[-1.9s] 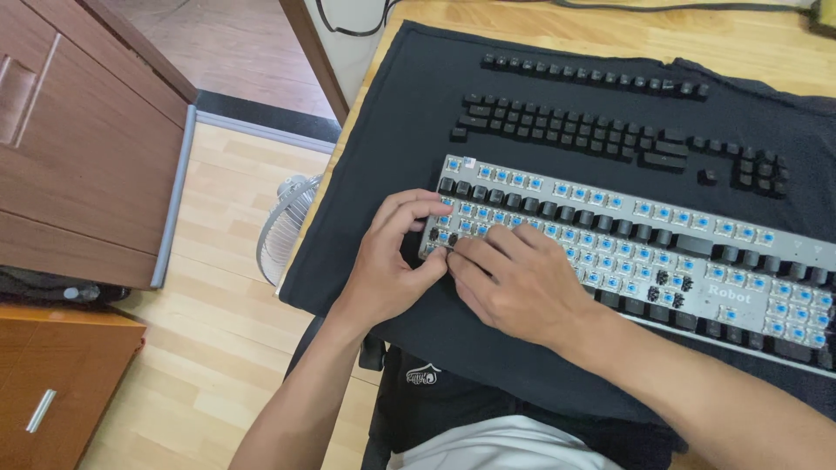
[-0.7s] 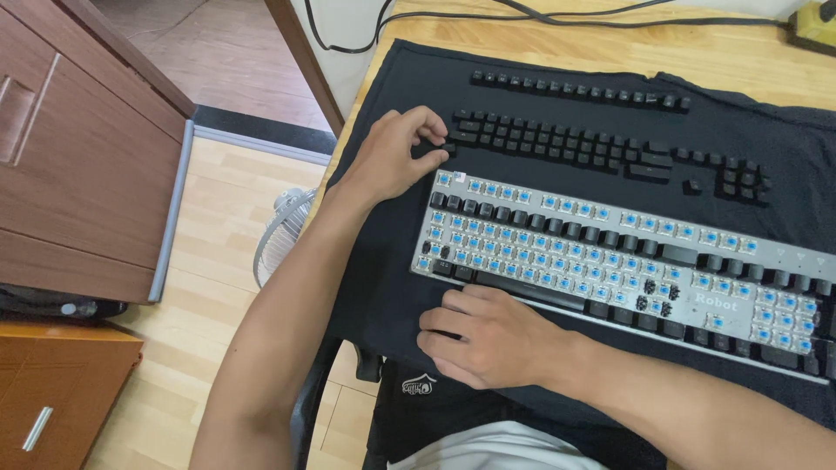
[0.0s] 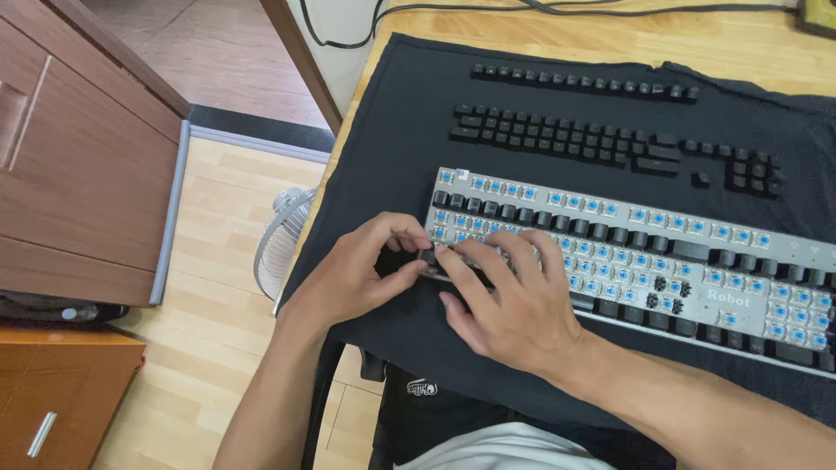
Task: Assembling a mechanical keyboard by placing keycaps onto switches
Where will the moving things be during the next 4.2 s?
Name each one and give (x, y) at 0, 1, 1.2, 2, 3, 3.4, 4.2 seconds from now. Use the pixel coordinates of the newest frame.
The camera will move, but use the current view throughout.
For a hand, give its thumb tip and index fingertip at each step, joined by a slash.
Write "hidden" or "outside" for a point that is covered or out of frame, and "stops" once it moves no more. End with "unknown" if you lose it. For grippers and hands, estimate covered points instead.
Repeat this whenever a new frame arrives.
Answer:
wide black Shift keycap: (465, 133) (465, 133) (465, 133) (465, 132) (423, 226) (436, 242) (436, 242)
left hand: (420, 263)/(425, 242) (409, 270)/(410, 219) (387, 204)/(394, 186) (452, 141)/(453, 124) (407, 233)/(409, 223) (420, 245)/(424, 238) (424, 246)/(425, 235)
right hand: (447, 285)/(443, 251) (438, 286)/(429, 260) (440, 287)/(432, 264) (444, 292)/(432, 263) (456, 262)/(465, 246) (461, 265)/(454, 246) (454, 269)/(449, 247)

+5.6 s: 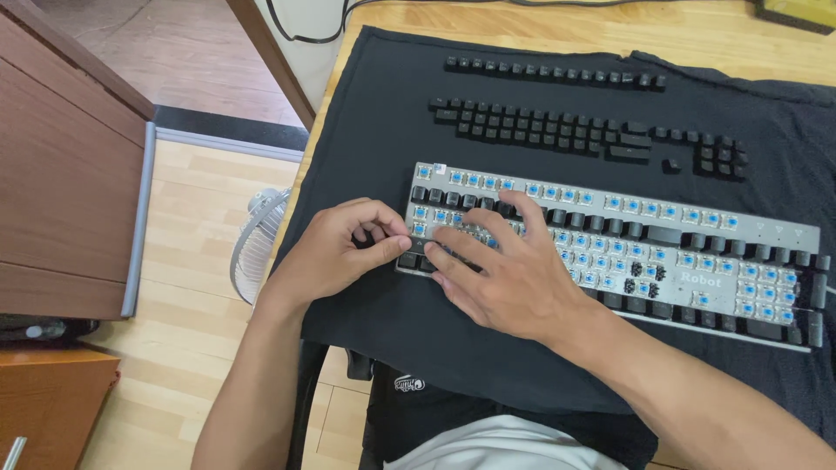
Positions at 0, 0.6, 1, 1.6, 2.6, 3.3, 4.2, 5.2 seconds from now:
black letter keycap: (462, 129) (462, 129) (462, 129) (464, 132) (454, 131) (457, 248) hidden hidden
left hand: (407, 241)/(407, 241) (409, 240)/(394, 253) (423, 166)/(408, 175) (461, 139)/(461, 125) (451, 136)/(452, 132) (450, 256)/(455, 255) (427, 202)/(437, 200) (465, 135)/(479, 128)
right hand: (434, 271)/(430, 248) (427, 273)/(431, 246) (409, 316)/(409, 314) (413, 306)/(417, 315) (416, 309)/(420, 317) (480, 253)/(473, 247) (448, 270)/(452, 253) (448, 273)/(453, 257)

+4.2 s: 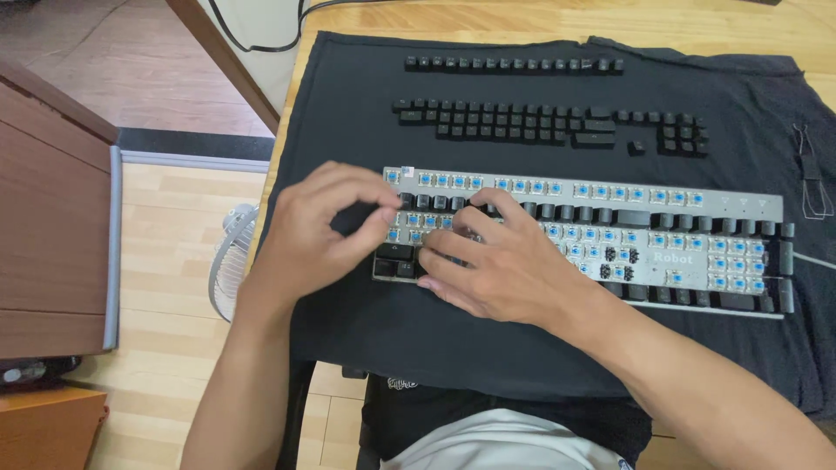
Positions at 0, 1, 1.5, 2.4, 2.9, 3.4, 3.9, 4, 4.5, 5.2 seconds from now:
black letter keycap: (443, 129) (443, 131) (436, 140) (460, 247) (442, 257) (437, 258) (429, 256) (430, 255) (432, 256) hidden
left hand: (391, 210)/(400, 207) (429, 136)/(442, 128) (434, 148)/(439, 136) (455, 250)/(465, 247) (438, 260)/(441, 265) (429, 259)/(434, 264) (418, 251)/(423, 254) (417, 251)/(422, 254) (423, 248)/(426, 255) (437, 264)/(437, 262)
right hand: (420, 276)/(423, 258) (421, 279)/(425, 261) (420, 285)/(426, 260) (489, 204)/(484, 184) (467, 219)/(464, 191) (433, 256)/(442, 176) (436, 261)/(437, 164) (435, 260)/(435, 164) (438, 258)/(437, 168) (470, 148)/(468, 123)

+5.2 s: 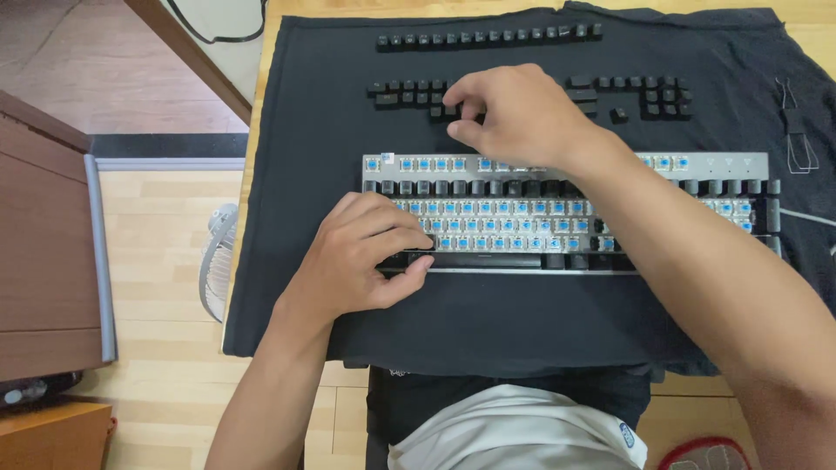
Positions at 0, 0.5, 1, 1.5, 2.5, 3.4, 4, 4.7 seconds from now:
black letter keycap: (435, 112) (438, 117) (436, 139) (444, 238) (439, 237) (449, 242) stops
black letter keycap: (451, 111) (451, 111) (451, 111) (451, 111) (451, 111) (451, 111) (450, 117) (472, 146)
left hand: (427, 250)/(427, 249) (426, 252)/(426, 250) (440, 261)/(439, 248) (446, 268)/(433, 231) (440, 267)/(433, 246) (432, 124)/(440, 104) (439, 129)/(443, 117) (470, 151)/(473, 143)
right hand: (452, 128)/(448, 102) (434, 133)/(439, 118) (429, 155)/(431, 140) (449, 252)/(448, 240) (445, 277)/(445, 249) (453, 276)/(452, 257) (456, 282)/(458, 264) (480, 251)/(491, 233)

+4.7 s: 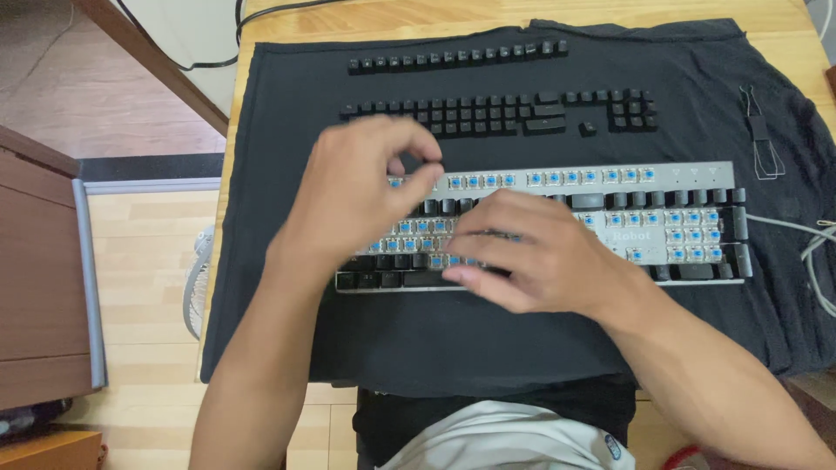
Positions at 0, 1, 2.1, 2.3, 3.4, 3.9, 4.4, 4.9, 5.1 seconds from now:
black letter keycap: (435, 166) (434, 257) hidden hidden hidden hidden hidden hidden hidden
black letter keycap: (436, 128) (436, 128) (436, 128) (436, 128) (436, 133) (433, 141) (446, 193) (455, 258) (452, 259)
left hand: (434, 172)/(436, 163) (429, 266)/(428, 255) (394, 233)/(404, 231) (389, 214)/(399, 208) (427, 145)/(430, 137) (435, 148)/(433, 136) (440, 201)/(438, 198) (445, 265)/(447, 259) (444, 265)/(445, 265)
right hand: (443, 271)/(454, 254) (448, 274)/(432, 263) (434, 288)/(440, 263) (435, 287)/(444, 265) (441, 288)/(445, 275) (442, 290)/(444, 273) (480, 243)/(474, 223) (460, 252)/(458, 190) (453, 255)/(451, 184)

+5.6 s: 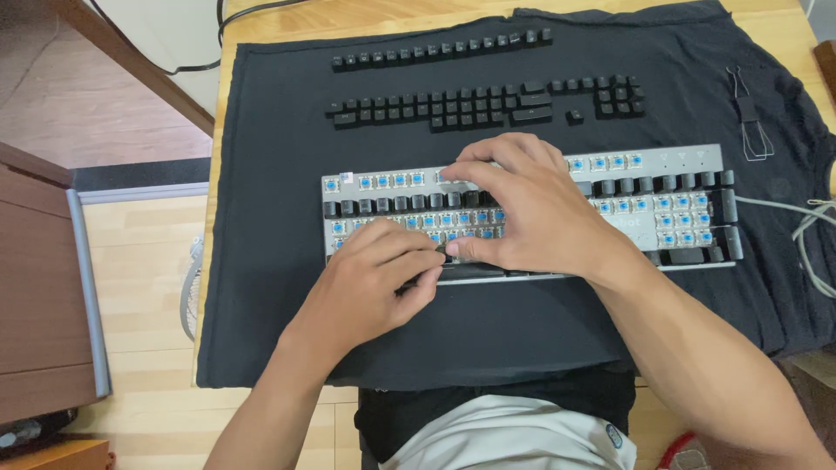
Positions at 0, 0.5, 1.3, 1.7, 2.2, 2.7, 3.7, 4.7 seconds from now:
black letter keycap: (436, 123) (436, 123) (436, 123) (436, 124) (434, 134) (434, 127) (454, 253) (450, 254)
left hand: (436, 266)/(441, 265) (438, 271)/(442, 260) (458, 276)/(446, 263) (454, 277)/(444, 265) (449, 276)/(448, 266) (450, 275)/(456, 255) (454, 278)/(448, 252) (455, 277)/(447, 255)
right hand: (448, 253)/(442, 177) (465, 231)/(466, 153) (477, 126)/(478, 103) (445, 130)/(443, 120) (433, 147)/(437, 127) (431, 138)/(434, 122) (465, 251)/(456, 255) (457, 276)/(460, 263)

